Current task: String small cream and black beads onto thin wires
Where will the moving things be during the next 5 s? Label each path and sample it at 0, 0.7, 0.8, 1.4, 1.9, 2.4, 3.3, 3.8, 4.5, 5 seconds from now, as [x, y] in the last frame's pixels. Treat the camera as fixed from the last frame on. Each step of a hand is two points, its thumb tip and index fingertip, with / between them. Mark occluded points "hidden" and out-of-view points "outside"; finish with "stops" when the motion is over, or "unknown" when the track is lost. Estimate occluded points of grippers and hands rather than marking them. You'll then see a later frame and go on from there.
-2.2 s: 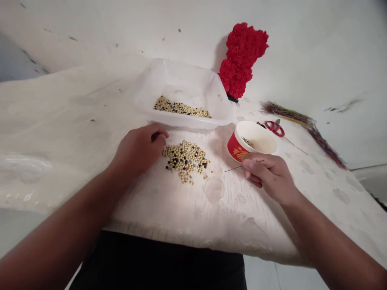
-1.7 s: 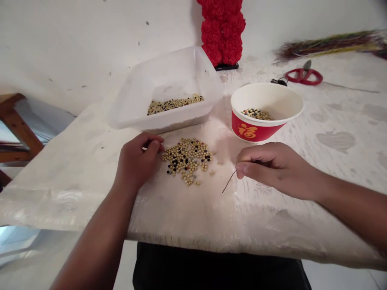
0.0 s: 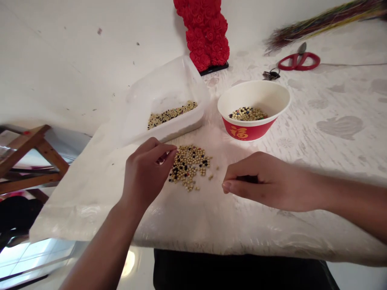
left hand: [174, 152]/[178, 150] [175, 151]/[177, 149] [176, 150]/[178, 149] [175, 153]/[178, 153] [175, 162]/[177, 163] [174, 171]/[178, 174] [196, 168]/[199, 172] [187, 179]/[191, 180] [171, 183]/[176, 184] [164, 193]/[168, 195]

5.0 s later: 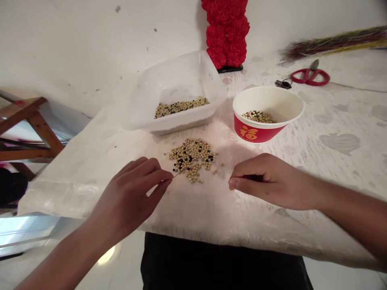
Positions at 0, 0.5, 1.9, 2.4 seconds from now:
left hand: [169, 180]/[172, 182] [181, 179]/[188, 178] [162, 177]/[168, 176] [158, 175]/[166, 175]
right hand: [230, 188]/[242, 197] [229, 181]/[229, 186] [197, 133]/[212, 141] [197, 133]/[210, 143]

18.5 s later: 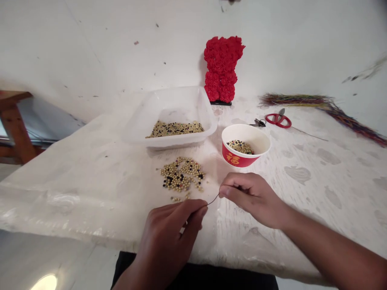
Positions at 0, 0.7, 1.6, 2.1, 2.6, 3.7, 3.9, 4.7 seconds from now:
short thin wire: [213, 201] [216, 180] [210, 188] [207, 197] stops
left hand: [203, 209]/[207, 210] [173, 175]/[177, 174] [187, 191]/[180, 188] [184, 193]/[181, 190] [187, 193]/[187, 190] stops
right hand: [218, 189]/[227, 200] [229, 173]/[233, 188] [226, 182]/[228, 195] [223, 193]/[223, 203] [224, 193]/[223, 203] stops

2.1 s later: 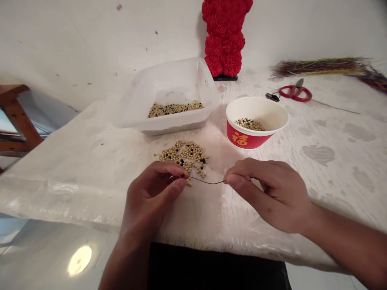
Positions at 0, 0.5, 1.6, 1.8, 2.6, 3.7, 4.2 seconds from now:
short thin wire: [209, 183] [209, 183] [210, 182] [209, 182] [209, 182] [205, 184] [197, 183]
small black bead: [183, 176] [186, 178] [187, 178] [187, 177] [188, 179] [197, 184] [200, 187]
left hand: [182, 179]/[178, 176] [186, 179]/[185, 175] [186, 178]/[185, 175] [185, 178]/[184, 175] [185, 178]/[186, 176] [191, 178]/[191, 183] [195, 182]/[193, 184]
right hand: [227, 178]/[228, 189] [229, 178]/[228, 189] [229, 175]/[232, 187] [228, 175]/[232, 189] [229, 174]/[231, 188] [219, 184]/[221, 191] [204, 207]/[200, 188]

